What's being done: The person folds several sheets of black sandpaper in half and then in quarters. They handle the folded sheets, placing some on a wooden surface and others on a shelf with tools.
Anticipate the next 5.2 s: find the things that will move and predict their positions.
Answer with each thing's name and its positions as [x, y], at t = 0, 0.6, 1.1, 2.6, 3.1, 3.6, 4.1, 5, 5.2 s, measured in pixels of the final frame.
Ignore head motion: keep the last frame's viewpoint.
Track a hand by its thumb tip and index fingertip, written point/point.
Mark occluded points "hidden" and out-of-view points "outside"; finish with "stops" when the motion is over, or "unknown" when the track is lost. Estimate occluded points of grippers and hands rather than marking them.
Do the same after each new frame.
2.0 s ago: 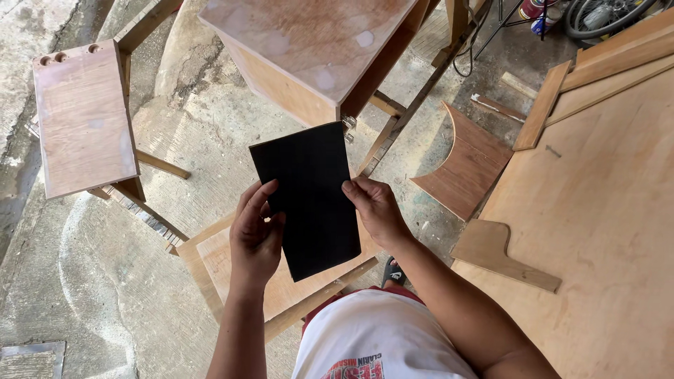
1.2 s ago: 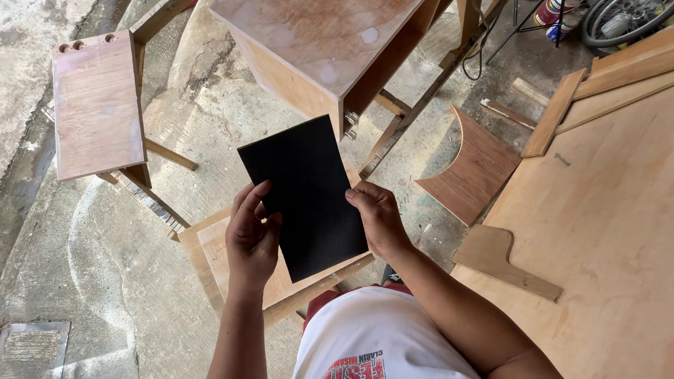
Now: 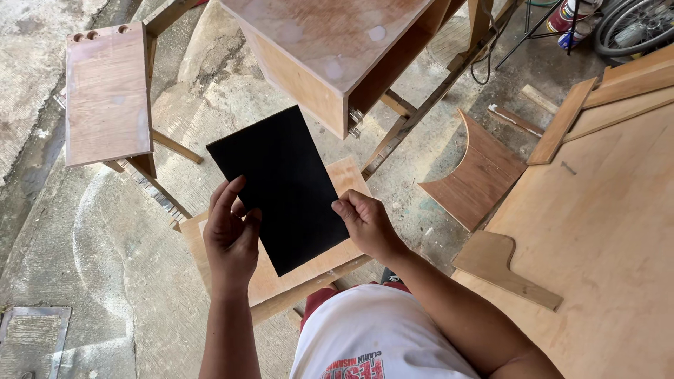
black sandpaper sheet with yellow backing: [283, 189] [263, 180] [257, 172] [365, 223] [330, 228] [315, 214] [316, 218] [322, 227] [324, 228]
left hand: [258, 213]/[244, 181] [242, 205]/[222, 174] [235, 197]/[215, 167] [363, 215]/[363, 215] [332, 219]/[334, 221] [312, 225]/[310, 221] [307, 221]/[307, 222] [311, 225]/[311, 220] [305, 229]/[304, 225]
right hand: [337, 202]/[340, 218] [330, 204]/[330, 225] [325, 205]/[329, 227] [391, 210]/[391, 213] [363, 214]/[370, 215] [344, 216]/[354, 221] [333, 214]/[341, 217] [329, 222]/[329, 226] [334, 224]/[338, 230]

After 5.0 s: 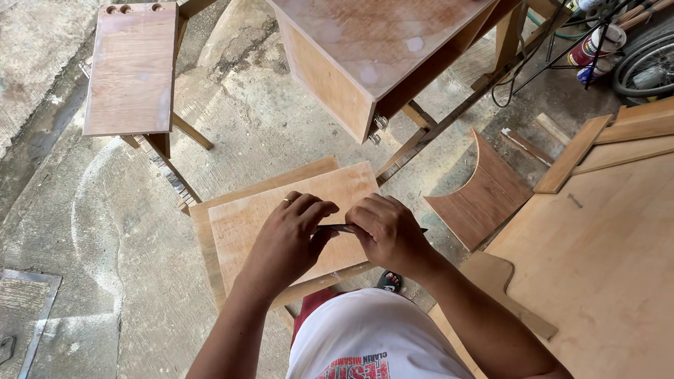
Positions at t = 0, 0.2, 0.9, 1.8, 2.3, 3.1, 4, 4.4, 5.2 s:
black sandpaper sheet with yellow backing: [343, 227] [346, 229] [354, 225] [361, 224] [363, 230] [362, 231] [389, 234] [424, 227] [434, 213]
left hand: [333, 224]/[334, 219] [327, 227]/[326, 224] [339, 237]/[337, 232] [334, 220]/[326, 211] [343, 221]/[344, 226] [344, 231]/[348, 227] [389, 230]/[386, 234] [424, 231]/[422, 230] [436, 212]/[434, 215]
right hand: [350, 224]/[351, 228] [356, 226]/[359, 232] [359, 229]/[370, 237] [368, 219]/[372, 221] [376, 225]/[378, 224] [393, 226]/[399, 233] [417, 236]/[426, 235] [454, 233]/[466, 239] [469, 228]/[470, 206]

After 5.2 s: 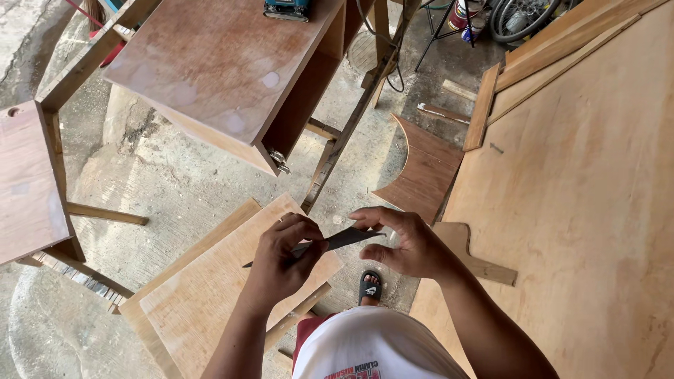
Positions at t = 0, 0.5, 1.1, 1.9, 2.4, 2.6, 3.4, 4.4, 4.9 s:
black sandpaper sheet with yellow backing: [324, 244] [300, 259] [297, 259] [289, 265] [288, 283] [289, 279] [295, 292] [273, 266] [273, 259]
left hand: [326, 242]/[323, 247] [314, 264]/[313, 256] [252, 309]/[249, 302] [222, 279]/[222, 266] [213, 310]/[222, 269] [217, 305]/[234, 279] [254, 315]/[244, 282] [262, 301]/[240, 277] [250, 293]/[233, 275]
right hand: [360, 246]/[356, 223] [335, 252]/[333, 246] [360, 216]/[362, 212] [344, 219]/[331, 203] [340, 244]/[318, 224] [338, 239]/[320, 229] [320, 250]/[312, 247] [314, 259]/[309, 236] [318, 258]/[315, 235]

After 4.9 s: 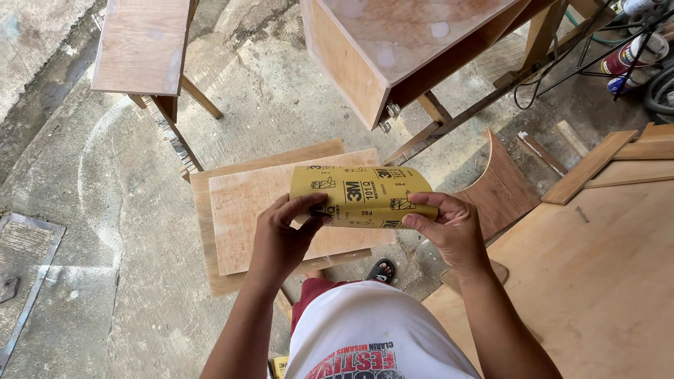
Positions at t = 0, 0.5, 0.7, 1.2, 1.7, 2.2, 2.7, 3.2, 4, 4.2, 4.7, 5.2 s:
black sandpaper sheet with yellow backing: [363, 200] [350, 201] [358, 216] [365, 224] [352, 221] [350, 224] [380, 226] [374, 225] [364, 226] [361, 228] [357, 232] [350, 235]
left hand: [330, 218]/[326, 195] [362, 238]/[369, 191] [369, 232]/[377, 204] [373, 233]/[383, 221] [383, 228]/[393, 222] [384, 226]/[391, 226] [368, 236]/[370, 215] [367, 233]/[372, 229] [357, 241]/[359, 234] [353, 241]/[355, 238] [344, 244]/[345, 238] [338, 250]/[337, 241]
right hand: [403, 221]/[409, 199] [386, 225]/[389, 204] [392, 222]/[395, 192] [396, 226]/[397, 216] [393, 227]/[395, 218] [394, 225]/[396, 217] [411, 222]/[415, 216] [383, 228]/[383, 229] [371, 234]/[371, 237] [368, 234]/[368, 238] [366, 236]/[365, 239] [362, 238]/[360, 242]

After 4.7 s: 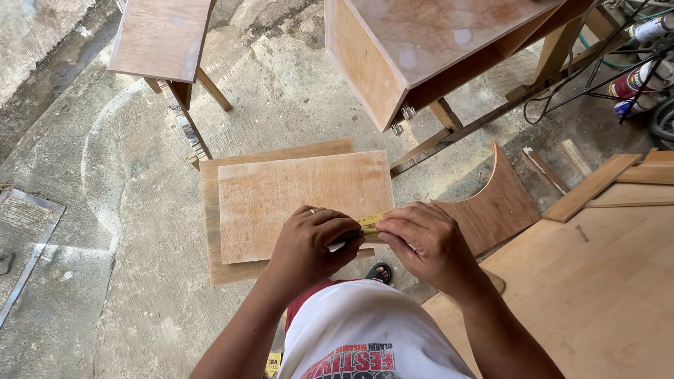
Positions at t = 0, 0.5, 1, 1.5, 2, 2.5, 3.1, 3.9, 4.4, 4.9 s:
black sandpaper sheet with yellow backing: [372, 226] [365, 229] [357, 233] [353, 235] [351, 240] [350, 240] [368, 230] [382, 229] [373, 226] [372, 223]
left hand: [357, 238]/[359, 232] [351, 243]/[352, 234] [345, 246]/[342, 238] [349, 247]/[346, 239] [340, 242]/[340, 237] [337, 238]/[336, 238] [323, 233]/[323, 230] [381, 233]/[375, 236] [399, 231]/[395, 231] [400, 226]/[398, 227]
right hand: [381, 231]/[380, 234] [377, 233]/[375, 236] [375, 235]/[372, 237] [366, 238]/[363, 238] [364, 235]/[363, 236] [364, 235]/[363, 238] [395, 233]/[397, 225] [392, 238]/[395, 222] [404, 232]/[408, 222] [412, 229]/[417, 220]

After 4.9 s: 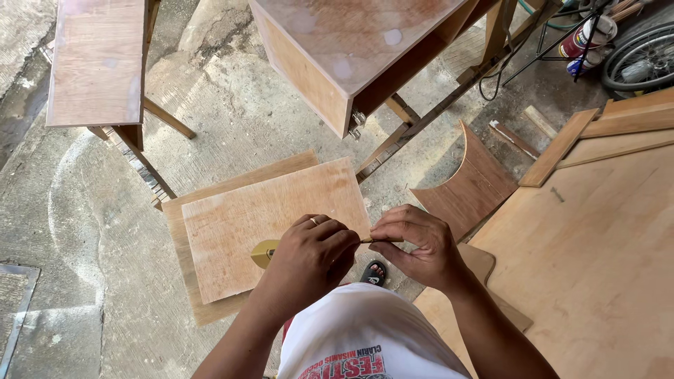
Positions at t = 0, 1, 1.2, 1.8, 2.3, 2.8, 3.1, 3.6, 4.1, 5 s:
black sandpaper sheet with yellow backing: [329, 247] [320, 253] [316, 256] [295, 262] [343, 257] [348, 247] [342, 231] [340, 223] [335, 221] [312, 252]
left hand: [357, 244]/[356, 246] [370, 248]/[365, 250] [369, 251]/[367, 253] [354, 258]/[354, 261] [304, 264]/[306, 236] [272, 235]/[278, 220] [274, 214]/[282, 212] [296, 237]/[290, 220] [292, 245]/[287, 221] [333, 244]/[334, 247]
right hand: [369, 245]/[371, 236] [373, 249]/[377, 239] [373, 252]/[378, 245] [361, 259]/[369, 253] [392, 227]/[394, 222] [410, 193]/[395, 190] [399, 209]/[394, 197] [393, 211]/[392, 204] [389, 230]/[393, 203] [346, 246]/[347, 235]

